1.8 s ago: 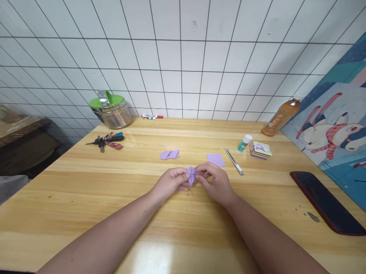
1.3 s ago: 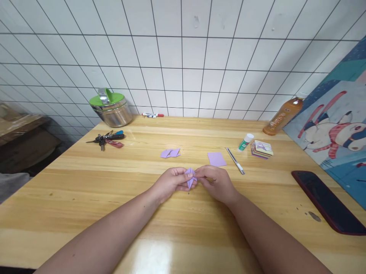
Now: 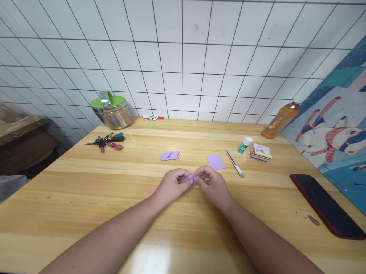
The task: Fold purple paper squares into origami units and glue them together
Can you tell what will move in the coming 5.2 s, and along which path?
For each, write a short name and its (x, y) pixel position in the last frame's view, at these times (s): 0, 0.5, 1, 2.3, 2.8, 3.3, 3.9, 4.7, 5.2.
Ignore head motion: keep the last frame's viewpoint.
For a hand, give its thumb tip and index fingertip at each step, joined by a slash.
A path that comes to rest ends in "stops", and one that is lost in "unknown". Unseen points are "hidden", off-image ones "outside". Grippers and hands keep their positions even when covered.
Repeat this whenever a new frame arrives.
purple folded origami unit: (191, 179) (189, 174) (189, 174) (191, 178) (194, 167) (192, 172) (191, 183) (192, 186) (193, 193)
green and white glue stick: (244, 146) (244, 146) (244, 146) (244, 146) (244, 146) (244, 146) (244, 146) (244, 146) (221, 149)
white glue stick cap: (248, 141) (248, 141) (248, 141) (248, 141) (248, 141) (248, 141) (248, 141) (248, 141) (227, 145)
left hand: (196, 179)/(193, 182) (192, 172)/(188, 174) (194, 177)/(193, 176) unknown
right hand: (195, 177)/(196, 176) (196, 180)/(189, 172) (196, 181)/(190, 171) (196, 180)/(195, 179) (198, 173)/(195, 172) (198, 174)/(195, 167) (200, 179)/(191, 180) (213, 161)/(215, 151) (223, 147)/(223, 146)

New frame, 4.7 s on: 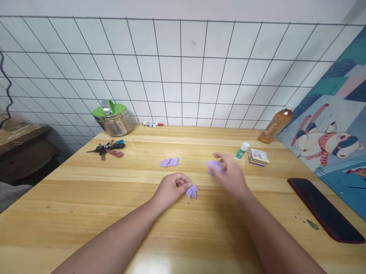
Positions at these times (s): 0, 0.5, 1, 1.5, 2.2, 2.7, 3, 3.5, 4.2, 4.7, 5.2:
green and white glue stick: (242, 151) (219, 154) (190, 184) (191, 183) (182, 174) (188, 184) (186, 178) (188, 180) (186, 178) (190, 183) (190, 180)
white glue stick cap: (245, 146) (225, 150) (235, 159) (241, 166) stops
left hand: (192, 184)/(190, 185) (191, 184)/(191, 170) (196, 190)/(193, 190) (195, 190)/(197, 180) (185, 174)/(187, 169) (192, 189)/(191, 179) (190, 182)/(189, 173) (192, 184)/(191, 175) (190, 181)/(189, 172) (194, 189)/(194, 180) (196, 186)/(196, 174)
right hand: (212, 166)/(214, 156) (221, 152)/(221, 151) unknown

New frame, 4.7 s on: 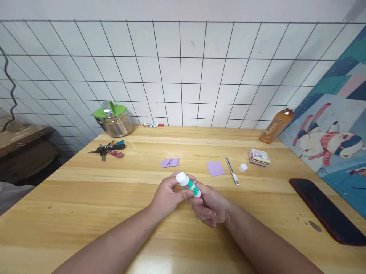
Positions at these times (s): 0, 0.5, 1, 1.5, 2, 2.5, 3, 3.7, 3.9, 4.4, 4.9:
purple folded origami unit: (193, 200) (193, 200) (195, 198) (200, 195) (201, 195) hidden hidden (201, 195) stops
green and white glue stick: (189, 185) (189, 181) (214, 180) (205, 179) (211, 182) (202, 185) (202, 187) (209, 182) (213, 180) (200, 186) (209, 183)
left hand: (193, 191)/(194, 181) (196, 188)/(196, 175) (188, 191)/(188, 191) (197, 196)/(190, 194) (211, 231)/(205, 202) (212, 230)/(205, 204) (213, 231)/(205, 206) (213, 230)/(205, 204) (213, 232)/(206, 206) (211, 229)/(205, 208) (212, 229)/(204, 205)
right hand: (192, 178)/(197, 202) (196, 184)/(192, 179) (211, 170)/(212, 174) (197, 175)/(203, 180) (205, 175)/(210, 181) (193, 183)/(200, 186) (194, 184)/(201, 185) (201, 179)/(208, 181) (207, 174)/(212, 178) (192, 186)/(199, 186) (202, 178)/(206, 181)

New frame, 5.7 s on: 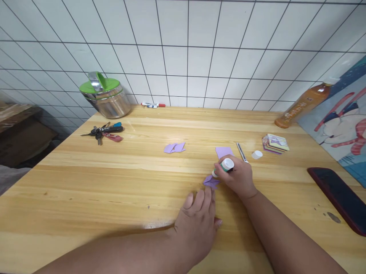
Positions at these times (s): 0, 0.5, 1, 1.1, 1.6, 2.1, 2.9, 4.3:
purple folded origami unit: (210, 182) (212, 182) (211, 182) (212, 182) (224, 203) (222, 197) stops
purple folded origami unit: (179, 148) (179, 148) (179, 148) (179, 148) (179, 148) (179, 148) (179, 146) (217, 179)
green and white glue stick: (222, 168) (238, 155) (256, 140) (256, 139) (271, 147) (265, 159) hidden (266, 156)
left hand: (221, 217)/(214, 192) (220, 217)/(214, 189) (221, 216)/(217, 187) (221, 216)/(216, 189) (220, 220)/(224, 207) (216, 211)/(223, 201) (182, 159)/(187, 155) (211, 194)/(213, 194)
right hand: (216, 164)/(220, 166) (241, 149)/(239, 147) (257, 143)/(247, 140) (254, 142)/(246, 136) (263, 153)/(268, 152) (260, 163)/(262, 160) (247, 156)/(247, 155) (219, 173)/(217, 173)

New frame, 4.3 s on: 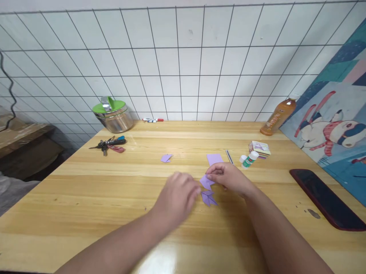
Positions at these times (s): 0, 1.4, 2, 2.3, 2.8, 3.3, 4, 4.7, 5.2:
purple folded origami unit: (208, 198) (210, 201) (210, 200) (210, 200) (211, 201) (212, 201) (213, 204) (208, 197) (199, 185)
purple folded origami unit: (207, 182) (209, 191) (209, 192) (209, 192) (208, 192) (208, 192) (208, 192) (208, 188) (199, 177)
left hand: (199, 193)/(202, 194) (216, 235)/(212, 204) (217, 234)/(212, 203) (217, 233)/(212, 204) (217, 232)/(212, 203) (216, 232)/(212, 202) (218, 224)/(214, 198) (201, 188)/(201, 177) (199, 179)/(199, 185)
right hand: (207, 176)/(206, 176) (210, 185)/(207, 186) (211, 185)/(209, 187) (210, 185)/(208, 187) (210, 185)/(209, 186) (211, 185)/(209, 187) (212, 186)/(209, 187) (211, 181)/(209, 182) (204, 173)/(203, 163)

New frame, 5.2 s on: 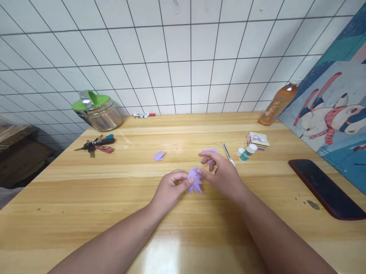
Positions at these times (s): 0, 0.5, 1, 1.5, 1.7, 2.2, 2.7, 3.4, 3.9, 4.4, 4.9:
purple folded origami unit: (195, 185) (190, 176) (186, 172) (189, 180) (191, 182) (189, 178) (186, 174) (191, 177) (187, 171) (189, 178) (193, 180)
left hand: (194, 179)/(195, 185) (189, 174)/(192, 178) (186, 172)/(189, 176) (178, 167)/(185, 170) (184, 172)/(191, 174) (196, 181)/(195, 183) (189, 176)/(191, 168) (191, 178)/(196, 177) (184, 170)/(187, 171) (182, 174)/(186, 172) (186, 174)/(191, 179)
right hand: (200, 171)/(199, 160) (193, 176)/(196, 180) (191, 173)/(192, 178) (197, 182)/(196, 184) (195, 182)/(196, 184) (195, 180)/(196, 183) (200, 171)/(197, 172) (194, 175)/(194, 174) (194, 173)/(195, 172) (198, 162)/(197, 173) (193, 173)/(200, 178)

